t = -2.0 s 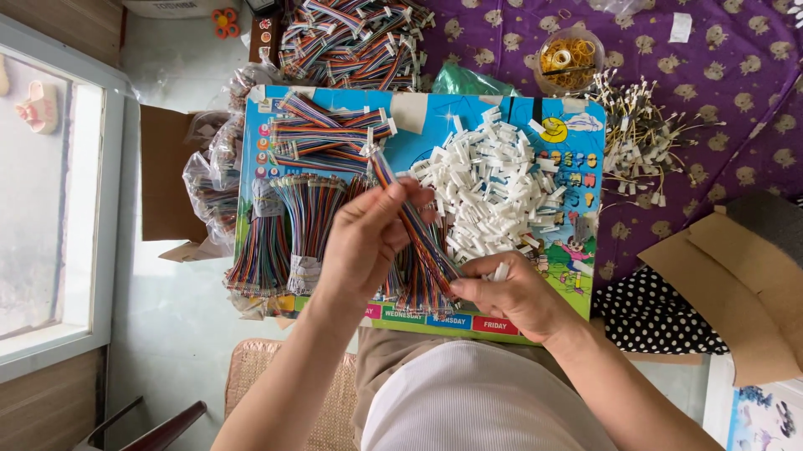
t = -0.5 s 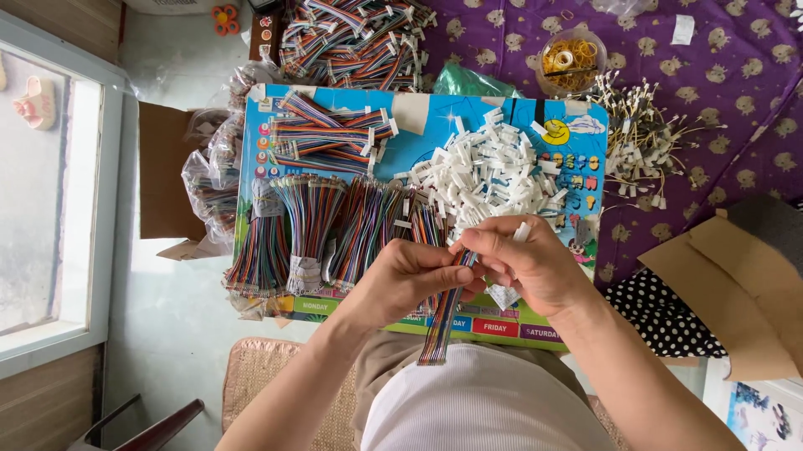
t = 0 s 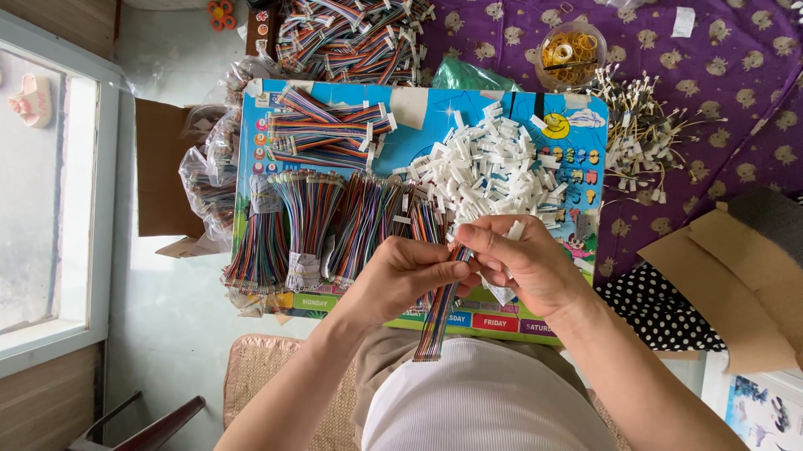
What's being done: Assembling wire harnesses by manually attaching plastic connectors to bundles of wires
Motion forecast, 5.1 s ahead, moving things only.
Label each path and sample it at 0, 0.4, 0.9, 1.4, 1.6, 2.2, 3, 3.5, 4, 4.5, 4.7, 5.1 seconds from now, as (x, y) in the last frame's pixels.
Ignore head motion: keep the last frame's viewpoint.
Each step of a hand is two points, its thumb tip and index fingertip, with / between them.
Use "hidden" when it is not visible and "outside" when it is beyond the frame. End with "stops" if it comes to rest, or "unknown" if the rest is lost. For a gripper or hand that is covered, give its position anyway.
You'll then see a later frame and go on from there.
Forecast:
multicolored ribbon wire bundle: (443, 302) (442, 305) (438, 306) (439, 308) (438, 309) (430, 311) (430, 322) (425, 306) (423, 294) (428, 313) (418, 311) (418, 314)
handful of white plastic connectors: (514, 236) (516, 237) (512, 248) (509, 275) (507, 274) (506, 276) (508, 255) (508, 273) (503, 268) (509, 282) stops
left hand: (475, 275)/(452, 302) (473, 274)/(457, 297) (471, 270)/(463, 291) (471, 276)/(459, 297) (464, 276)/(453, 293) (465, 276)/(459, 293) (473, 280)/(459, 299) (470, 257)/(473, 276) (454, 252)/(461, 256) (466, 291)/(471, 295) (461, 292)/(465, 296) (466, 300)/(467, 304)
right hand: (464, 232)/(453, 248) (466, 229)/(458, 250) (460, 228)/(454, 247) (459, 227)/(468, 262) (466, 226)/(464, 257) (471, 235)/(463, 264) (452, 246)/(448, 259) (468, 228)/(460, 257) (504, 229)/(458, 225) (477, 267)/(459, 256) (478, 272)/(464, 264) (474, 279)/(454, 265)

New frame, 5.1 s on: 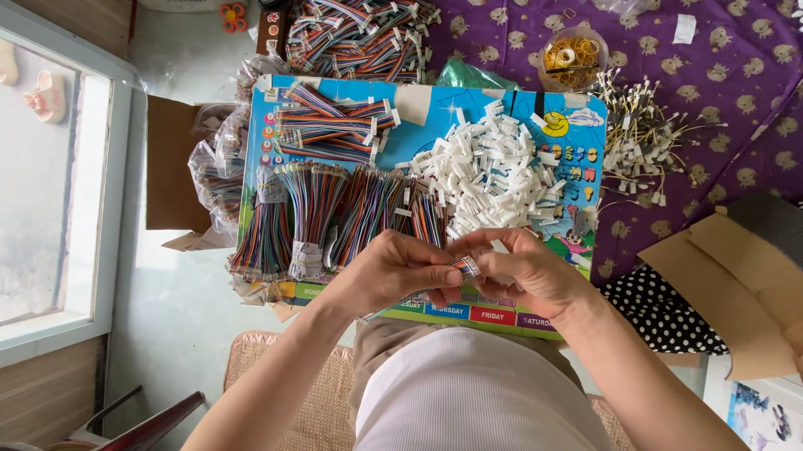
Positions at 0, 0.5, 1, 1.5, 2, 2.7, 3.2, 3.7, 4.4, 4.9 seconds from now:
multicolored ribbon wire bundle: (415, 296) (412, 291) (397, 298) (384, 292) (386, 292) (387, 295) (391, 293) (397, 294) (394, 289) (402, 279)
handful of white plastic connectors: (499, 266) (505, 264) (512, 273) (513, 276) (510, 279) (510, 277) (510, 275) (511, 275) (504, 267) (503, 265)
left hand: (461, 281)/(463, 286) (466, 290)/(468, 294) (457, 284)/(462, 284) (447, 285)/(452, 285) (444, 286)/(447, 287) (447, 288)/(451, 291) (450, 287)/(453, 289) (453, 285)/(455, 287) (459, 274)/(458, 289) (444, 262)/(446, 283)
right hand: (470, 264)/(452, 251) (471, 270)/(455, 258) (478, 266)/(462, 259) (475, 271)/(461, 257) (472, 274)/(460, 264) (469, 276)/(459, 265) (469, 273)/(461, 265) (470, 274)/(463, 268) (462, 268)/(457, 258) (461, 266)/(455, 260)

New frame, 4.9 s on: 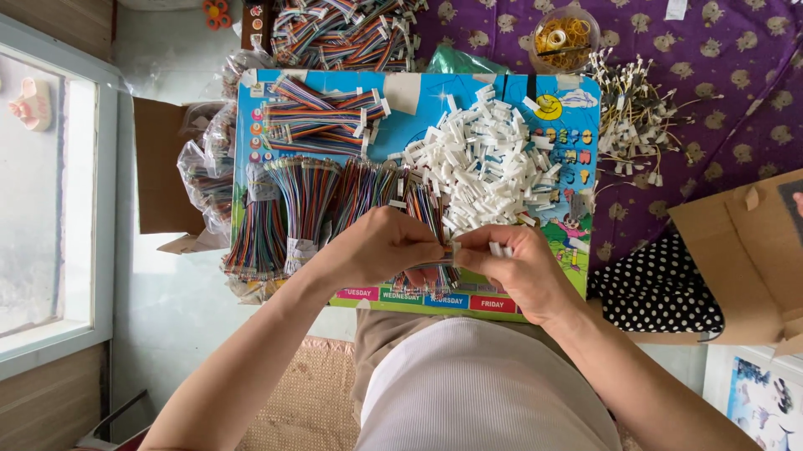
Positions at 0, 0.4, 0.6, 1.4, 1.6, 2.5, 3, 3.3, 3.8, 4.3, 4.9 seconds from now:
multicolored ribbon wire bundle: (395, 269) (389, 277) (393, 274) (399, 253) (400, 250) (317, 107) stops
multicolored ribbon wire bundle: hidden hidden hidden hidden hidden hidden (363, 221) (408, 237) (425, 202) (421, 238) (429, 279)
handful of white plastic connectors: (499, 251) (501, 261) (501, 259) (504, 241) (503, 242) (531, 239) (457, 261) (461, 289) (474, 273) (485, 265) (501, 254)
white plastic connector: (454, 252) (454, 256) (455, 251) (458, 238) (458, 234) (356, 139) stops
left hand: (439, 250)/(442, 271) (438, 245)/(442, 267) (443, 250)/(447, 274) (443, 247)/(439, 269) (443, 240)/(437, 264) (356, 180)/(349, 173) (361, 253)/(351, 258) (391, 266)/(397, 259) (437, 256)/(447, 269) (406, 176)/(423, 181) (473, 240)/(448, 268)
right hand: (457, 254)/(450, 248) (457, 256)/(449, 248) (459, 256)/(452, 247) (464, 245)/(457, 233) (461, 242)/(457, 229) (518, 192)/(496, 207) (425, 230)/(408, 249) (428, 267)/(423, 281) (435, 276)/(444, 286) (447, 299)/(448, 313) (476, 223)/(454, 219)

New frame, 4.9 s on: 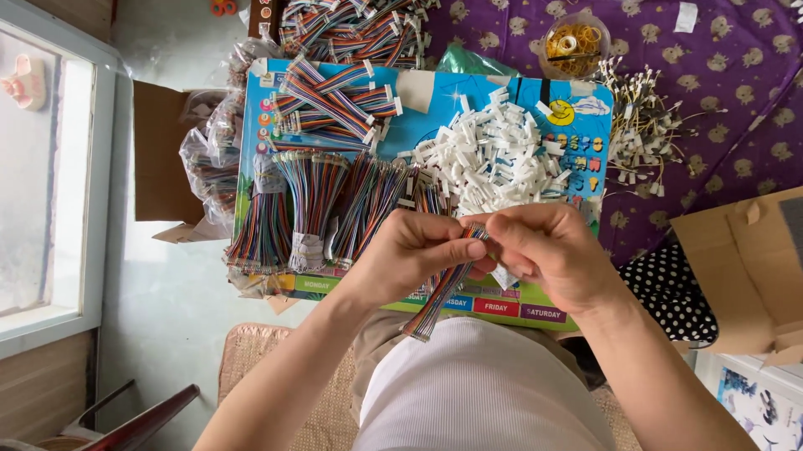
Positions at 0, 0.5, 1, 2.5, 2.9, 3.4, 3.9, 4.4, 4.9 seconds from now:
multicolored ribbon wire bundle: (445, 283) (439, 274) (434, 257) (413, 275) (413, 273) (415, 272) (413, 271) (412, 265) (411, 264)
left hand: (493, 246)/(467, 273) (495, 243)/(488, 253) (461, 232)/(468, 237) (459, 277)/(458, 279) (457, 276)/(457, 281) (454, 274)/(451, 282) (455, 268)/(454, 286) (447, 264)/(450, 281) (448, 265)/(443, 288)
right hand: (493, 229)/(471, 223) (496, 213)/(483, 213) (508, 227)/(476, 209) (483, 263)/(469, 253) (478, 265)/(468, 256) (469, 267)/(463, 259) (462, 268)/(458, 260) (460, 266)/(455, 260) (463, 262)/(455, 253)

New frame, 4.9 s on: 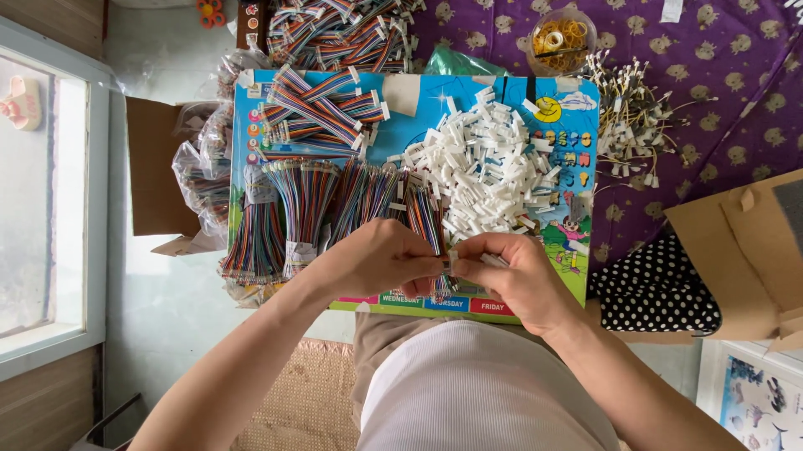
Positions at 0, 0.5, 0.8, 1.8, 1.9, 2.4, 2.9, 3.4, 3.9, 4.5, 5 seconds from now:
multicolored ribbon wire bundle: (401, 267) (404, 268) (402, 259) (401, 263) (403, 257) (384, 252) (342, 177) (331, 150) stops
multicolored ribbon wire bundle: hidden hidden hidden hidden hidden hidden hidden hidden (370, 213) (406, 237) (433, 256)
handful of white plastic connectors: (494, 261) (488, 267) hidden hidden hidden hidden (515, 271) (529, 273) (480, 296) (457, 299) (470, 292)
white plastic connector: (452, 259) (449, 263) (451, 254) (451, 262) (457, 257) (460, 256) (428, 203) (397, 151) stops
left hand: (438, 266)/(434, 289) (438, 270)/(432, 295) (439, 254)/(427, 273) (431, 260)/(428, 273) (442, 257)/(445, 244) (446, 264)/(438, 266) (407, 174)/(409, 165) (361, 261)/(347, 253) (355, 240)/(355, 248) (407, 235)/(408, 252) (380, 225)/(383, 219)
right hand: (453, 263)/(446, 254) (448, 267)/(440, 260) (454, 264)/(447, 253) (457, 274)/(449, 263) (460, 269)/(454, 258) (464, 263)/(457, 255) (492, 239)/(476, 238) (509, 235)/(492, 241) (448, 268)/(433, 274) (421, 274)/(414, 288) (470, 325)/(469, 342)

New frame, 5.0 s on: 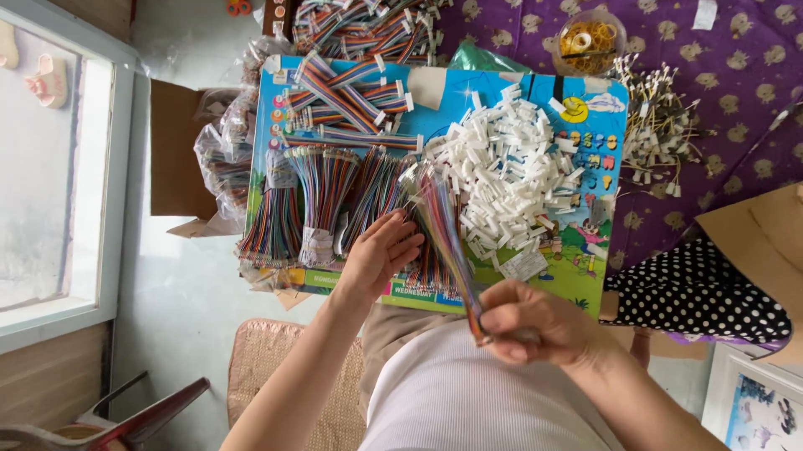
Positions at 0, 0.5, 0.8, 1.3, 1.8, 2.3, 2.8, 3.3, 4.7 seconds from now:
multicolored ribbon wire bundle: (452, 251) (456, 205) (455, 210) (443, 234) (476, 281) (472, 292) (461, 292) (443, 275) (437, 283)
handful of white plastic connectors: (487, 289) (501, 281) (510, 277) (515, 296) hidden hidden hidden (542, 257) (528, 272)
left hand: (398, 218)/(400, 213) (463, 259)/(479, 259) (477, 244)/(468, 269) (430, 176)/(440, 174) (523, 247)/(503, 269) (521, 254)/(493, 276) (514, 260)/(477, 282) (495, 232)/(493, 249) (481, 267)/(483, 274)
right hand: (485, 322)/(484, 339) (461, 273)/(465, 283) (470, 292)/(480, 302) (475, 313)/(485, 320) (512, 213)/(497, 226) (507, 218)/(495, 229) (498, 219)/(484, 226) (511, 188)/(506, 249) (497, 252)/(487, 233)

